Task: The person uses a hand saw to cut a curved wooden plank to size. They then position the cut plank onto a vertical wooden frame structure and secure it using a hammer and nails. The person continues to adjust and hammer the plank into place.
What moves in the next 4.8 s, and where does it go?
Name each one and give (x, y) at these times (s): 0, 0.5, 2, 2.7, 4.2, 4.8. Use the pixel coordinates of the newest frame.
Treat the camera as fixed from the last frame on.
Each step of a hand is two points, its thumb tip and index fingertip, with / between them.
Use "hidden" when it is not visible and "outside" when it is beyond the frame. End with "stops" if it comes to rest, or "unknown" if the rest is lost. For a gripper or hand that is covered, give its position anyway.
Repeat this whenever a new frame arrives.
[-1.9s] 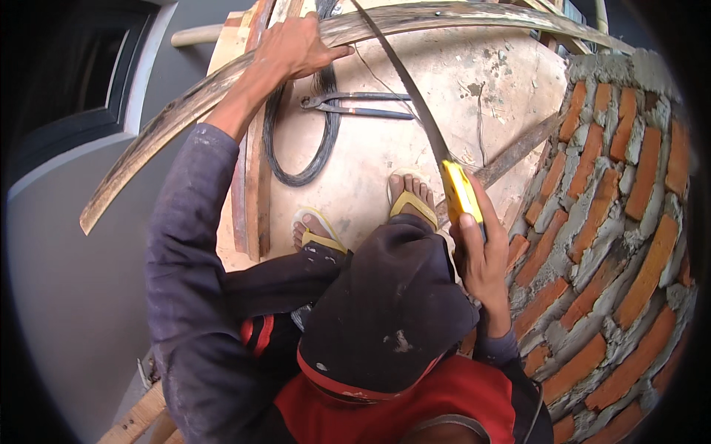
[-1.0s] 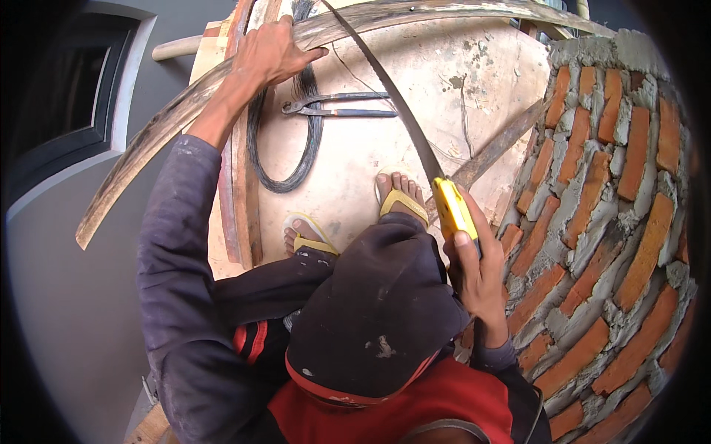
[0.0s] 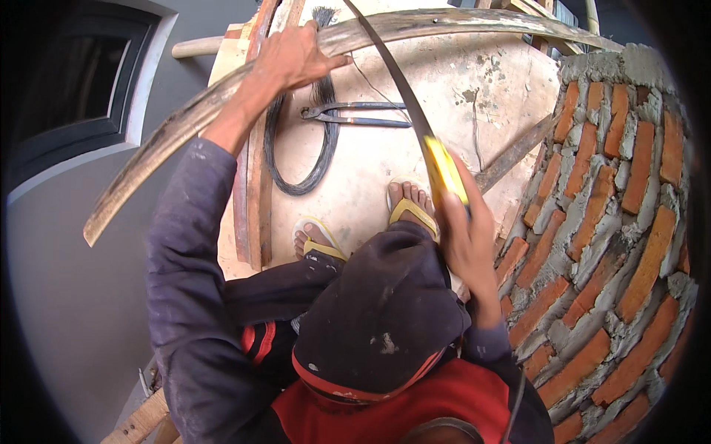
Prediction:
hand saw with yellow handle: (420, 122) (411, 115) (433, 153) (411, 107) (494, 153) (494, 153)
long weathered wooden plank: (422, 21) (428, 22) (424, 32) (445, 27) (438, 27) (473, 42)
left hand: (345, 61)/(305, 36) (348, 60)/(311, 37) (354, 76)/(315, 49) (351, 75)/(313, 51) (351, 83)/(333, 48) (351, 113)/(346, 62)
right hand: (450, 191)/(451, 152) (438, 185)/(437, 151) (463, 220)/(462, 181) (446, 180)/(450, 145) (493, 157)/(492, 154) (488, 28)/(479, 29)

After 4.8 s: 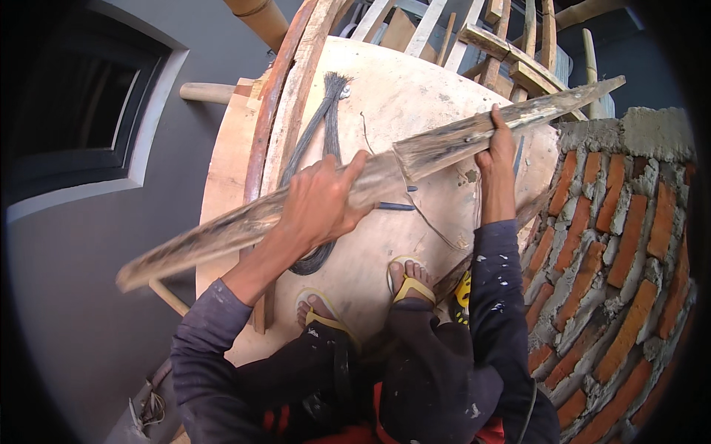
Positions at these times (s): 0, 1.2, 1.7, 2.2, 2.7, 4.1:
long weathered wooden plank: (483, 129) (523, 130) (519, 132) (512, 131) (515, 132) (459, 166)
shorter wooden plank offcut: (261, 219) hidden hidden outside (259, 376) hidden
right hand: (496, 105)/(487, 103) (506, 126)/(495, 124) (504, 122)/(493, 126) (496, 125)/(487, 129) (503, 122)/(493, 126) (442, 160)/(428, 158)

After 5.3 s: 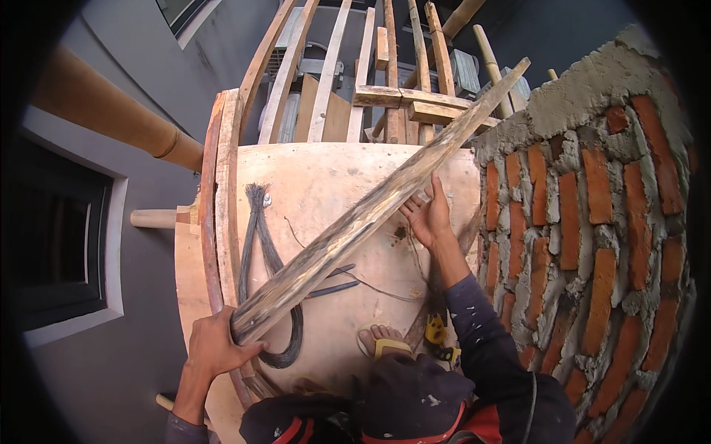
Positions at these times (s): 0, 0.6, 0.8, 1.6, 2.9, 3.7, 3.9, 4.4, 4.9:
long weathered wooden plank: (383, 202) (346, 196) (332, 188) (398, 113) (431, 141) (471, 136) (485, 123) (490, 31) outside
left hand: (263, 346)/(234, 321) (197, 314)/(169, 300) (174, 304)/(153, 292) (105, 273)/(98, 246) (111, 332)/(103, 307) unknown
right hand: (435, 173)/(416, 179) (383, 163)/(369, 166) (373, 156)/(355, 166) unknown

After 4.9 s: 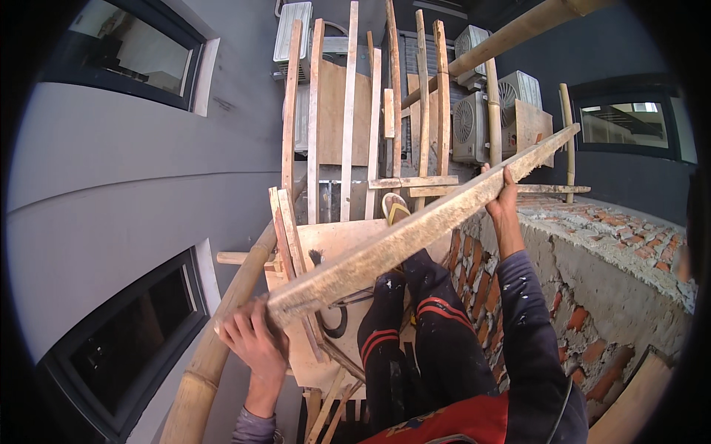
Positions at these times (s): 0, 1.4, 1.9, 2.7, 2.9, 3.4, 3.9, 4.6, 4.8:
long weathered wooden plank: (439, 219) (403, 167) (399, 143) (413, 121) (406, 105) (395, 89) (378, 75) (403, 74) (430, 80)
left hand: (268, 326)/(259, 299) (278, 350)/(267, 349) (193, 361)/(205, 369) (240, 316)/(233, 334) (261, 299)/(250, 314) (340, 128)/(327, 114) (350, 88)/(349, 71) (360, 81)/(358, 68) (362, 83)/(362, 66)
right hand: (508, 167)/(494, 164) (436, 152)/(432, 151) (420, 135)/(418, 137) (393, 120)/(394, 125) (388, 105)/(390, 109) (387, 89)/(388, 89) (418, 96)/(419, 95) (411, 124)/(417, 117) (426, 97)/(442, 95)

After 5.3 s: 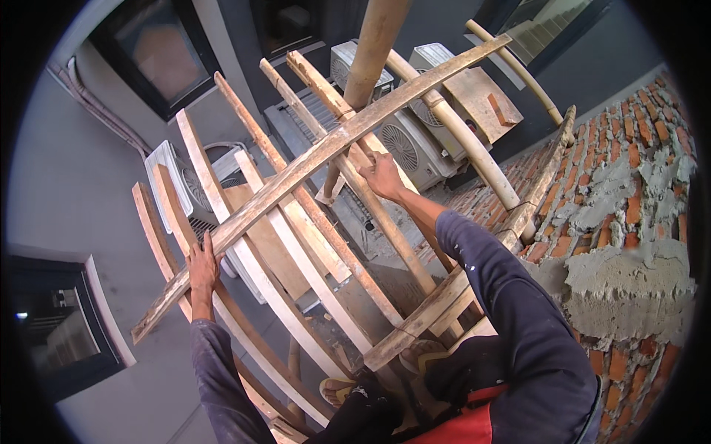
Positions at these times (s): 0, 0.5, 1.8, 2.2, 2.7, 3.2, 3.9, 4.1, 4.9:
long weathered wooden plank: (324, 150) (318, 167) (313, 142) (321, 136) (343, 145) (330, 161) (338, 210) (334, 225) (324, 272)
left hand: (221, 255)/(204, 232) (227, 266)/(210, 244) (204, 245)/(191, 237) (210, 246)/(194, 234) (221, 270)/(208, 255) (228, 278)/(206, 256) (231, 347)/(210, 347) (224, 366)/(202, 371) outside
right hand: (357, 169)/(370, 152) (324, 165)/(342, 166) (306, 154)/(327, 134) (313, 191)/(317, 169) (356, 215)/(355, 194) (361, 200)/(371, 178) (375, 149)/(372, 152) (370, 161)/(367, 164) (349, 194)/(342, 202)

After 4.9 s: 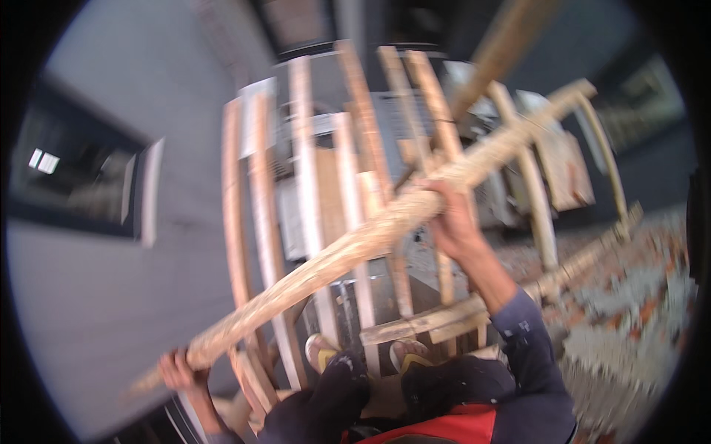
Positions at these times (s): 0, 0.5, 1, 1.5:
long weathered wooden plank: (383, 228) (252, 332) (162, 367) (355, 294)
left hand: (205, 345)/(182, 347) (138, 371)/(128, 383) unknown
right hand: (430, 181)/(421, 185) (483, 172)/(462, 166) (467, 181)/(428, 166) (415, 243)/(347, 227)

